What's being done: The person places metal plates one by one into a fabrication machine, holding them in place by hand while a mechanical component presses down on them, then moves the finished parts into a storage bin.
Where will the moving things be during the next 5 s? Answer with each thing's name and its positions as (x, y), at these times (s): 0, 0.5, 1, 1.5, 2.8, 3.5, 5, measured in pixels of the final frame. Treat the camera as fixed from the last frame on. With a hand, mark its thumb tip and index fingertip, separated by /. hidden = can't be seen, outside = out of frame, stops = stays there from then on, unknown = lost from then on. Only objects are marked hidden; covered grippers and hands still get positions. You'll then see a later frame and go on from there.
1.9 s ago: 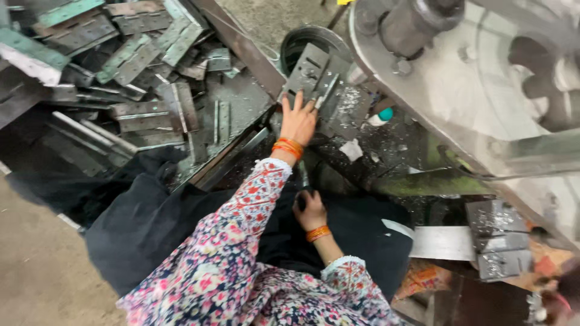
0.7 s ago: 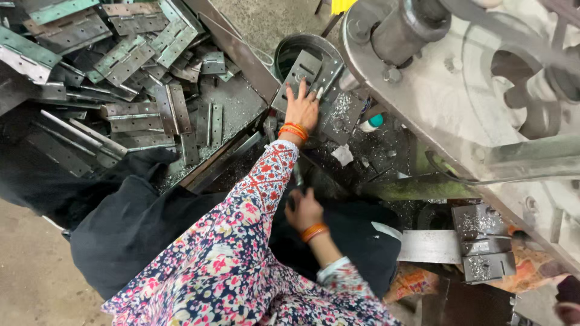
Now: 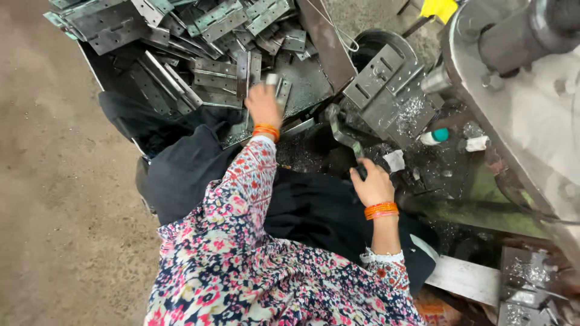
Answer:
metal lever with black knob: (347, 140) (348, 140) (356, 141) (364, 145) (367, 152) (367, 155) (353, 161)
brownish steel hinge plate: (248, 72) (255, 69) (269, 79) (276, 80) (401, 120) (401, 115) (401, 95)
left hand: (281, 98)/(270, 84) (251, 91)/(230, 71) (260, 95)/(250, 77) (276, 99)/(260, 80) (362, 134)/(378, 127) (363, 136)/(381, 121) (375, 112)/(378, 102)
right hand: (351, 170)/(360, 160) (350, 176)/(356, 167) (350, 173)/(358, 164) (354, 180)/(363, 170) (346, 179)/(357, 167) (347, 179)/(358, 169) (339, 190)/(350, 176)

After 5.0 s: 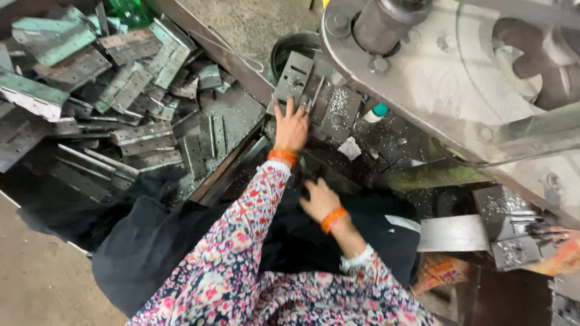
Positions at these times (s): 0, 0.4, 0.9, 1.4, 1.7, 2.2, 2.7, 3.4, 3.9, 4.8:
brownish steel hinge plate: (315, 97) (320, 89) (319, 81) (319, 82) (311, 117) (308, 134) (331, 111) (314, 111) (314, 103) (316, 91)
left hand: (305, 118)/(304, 108) (310, 111)/(312, 99) (314, 101)/(313, 93) (310, 108)/(308, 102) (294, 145)/(295, 134) (291, 142)/(291, 131) (301, 116)/(292, 102) (299, 135)/(304, 120) (301, 135)/(302, 119) (305, 116)/(304, 110)
right hand: (301, 200)/(306, 183) (294, 210)/(296, 200) (298, 203)/(305, 190) (300, 194)/(304, 184) (299, 187)/(305, 174) (303, 175)/(314, 157) (354, 124)/(363, 115) (301, 189)/(305, 169) (296, 205)/(299, 186) (298, 195)/(304, 181)

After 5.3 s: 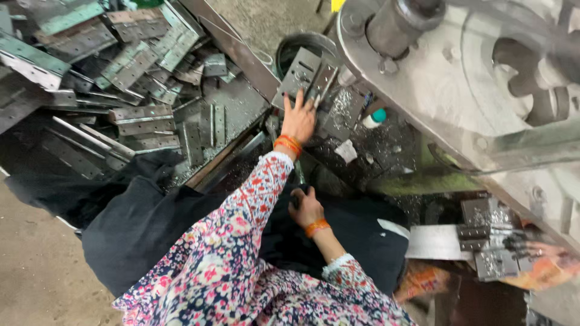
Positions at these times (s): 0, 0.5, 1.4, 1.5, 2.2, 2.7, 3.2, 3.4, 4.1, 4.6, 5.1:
metal lever with black knob: (301, 177) (301, 181) (285, 150) (285, 150) (288, 150) (304, 160) (306, 162) (306, 155) (303, 176) (303, 168) (301, 164)
brownish steel hinge plate: (326, 87) (332, 78) stops
dark steel hinge plate: (191, 143) (191, 143) (194, 133) (194, 132) (192, 130) (311, 114) (318, 118) (317, 113) (317, 108) stops
left hand: (314, 117)/(314, 105) (320, 107)/(320, 95) (198, 144)/(189, 134) (199, 146)/(189, 135) (194, 144)/(174, 135) (299, 119)/(292, 98) (299, 141)/(301, 129) (298, 139)/(300, 127) (304, 131)/(306, 120) stops
right hand: (290, 206)/(294, 195) (290, 205)/(294, 197) (297, 180)/(301, 170) (298, 180)/(301, 169) (298, 180)/(302, 168) (300, 184)/(305, 171) (297, 187)/(305, 171) (299, 179)/(307, 163) (295, 206)/(302, 189) (295, 200)/(302, 187) (298, 184)/(303, 173)

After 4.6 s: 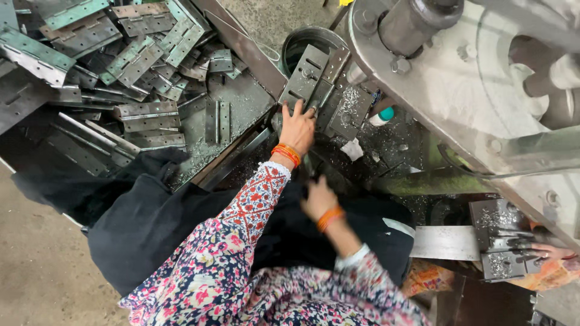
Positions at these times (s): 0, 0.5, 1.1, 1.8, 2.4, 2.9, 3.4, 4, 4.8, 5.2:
metal lever with black knob: (307, 168) (305, 164) (305, 173) (305, 167) (305, 167) (301, 180) (304, 171) (303, 169) (309, 163) (312, 166)
dark steel hinge plate: (323, 100) (323, 103) (325, 101) (328, 90) (327, 94) (330, 87) (335, 78) (330, 83) (323, 117) (317, 132)
left hand: (309, 127)/(311, 121) (308, 130)/(310, 120) (308, 126)/(312, 114) (312, 119)/(310, 115) (313, 118)/(314, 108) (317, 111)/(318, 103) (323, 97)/(324, 87) (317, 111)/(318, 99) (306, 138)/(309, 127) (291, 128)/(288, 120)
right hand: (299, 200)/(306, 186) (303, 185)/(307, 173) (294, 204)/(299, 193) (301, 189)/(308, 177) (301, 191)/(307, 179) (292, 206)/(295, 198) (294, 202)/(300, 194) (300, 193)/(306, 179) (299, 190)/(307, 175) (334, 150)/(344, 136)

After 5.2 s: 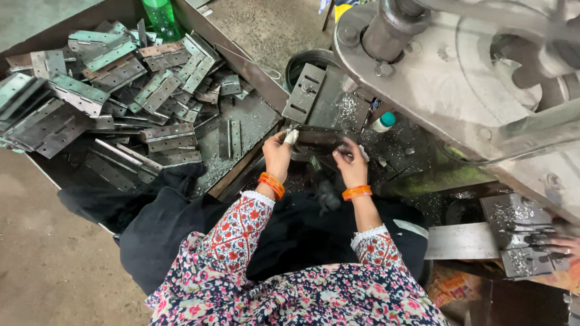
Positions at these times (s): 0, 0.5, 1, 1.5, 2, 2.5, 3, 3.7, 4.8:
metal lever with black knob: (316, 169) (316, 169) (310, 164) (306, 177) (306, 176) (310, 172) (307, 168) (306, 173) (291, 162)
dark steel hinge plate: (317, 139) (316, 132) (318, 116) (319, 112) (323, 99) (327, 106) (324, 100) (327, 91) (327, 87)
left hand: (293, 137)/(290, 130) (297, 119)/(290, 95) (301, 139)/(305, 128) (303, 137)/(306, 123) (311, 124)/(311, 115) (315, 123)/(318, 115) (313, 120)/(317, 108) (315, 114)/(316, 108) (222, 156)/(209, 144)
right hand: (335, 153)/(343, 140) (342, 142)/(344, 137) (310, 170)/(312, 152) (297, 210)/(303, 187) (298, 209)/(302, 194) (307, 199)/(312, 183) (304, 194)/(309, 179) (304, 201)/(310, 185) (298, 194)/(302, 182)

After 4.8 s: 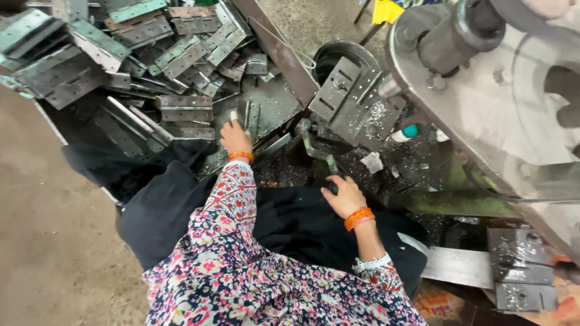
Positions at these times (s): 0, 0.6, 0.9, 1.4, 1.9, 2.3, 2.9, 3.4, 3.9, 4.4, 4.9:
metal lever with black knob: (320, 155) (327, 150) (335, 153) (336, 162) (337, 165) (339, 167) (342, 164) (334, 183) (339, 173) (338, 169) (328, 190)
steel hinge plate: (247, 119) (263, 100) (345, 101) (360, 115) (360, 117) (363, 110) (372, 112) (368, 109) (369, 107) (370, 103) (369, 108)
left hand: (245, 133)/(234, 119) (257, 108)/(235, 92) (324, 108)/(311, 81) (338, 131)/(339, 123) (341, 127)/(339, 124) (341, 123)/(340, 121) (351, 121)/(352, 118) (350, 125)/(351, 120) stops
right hand: (322, 190)/(328, 178) (326, 186)/(333, 175) (329, 187)/(336, 172) (330, 188)/(333, 172) (325, 186)/(332, 174) (328, 189)/(334, 173) (334, 193)/(342, 179) (321, 215)/(327, 198) (329, 202)/(338, 190) (331, 198)/(338, 185) (316, 214)/(322, 202)

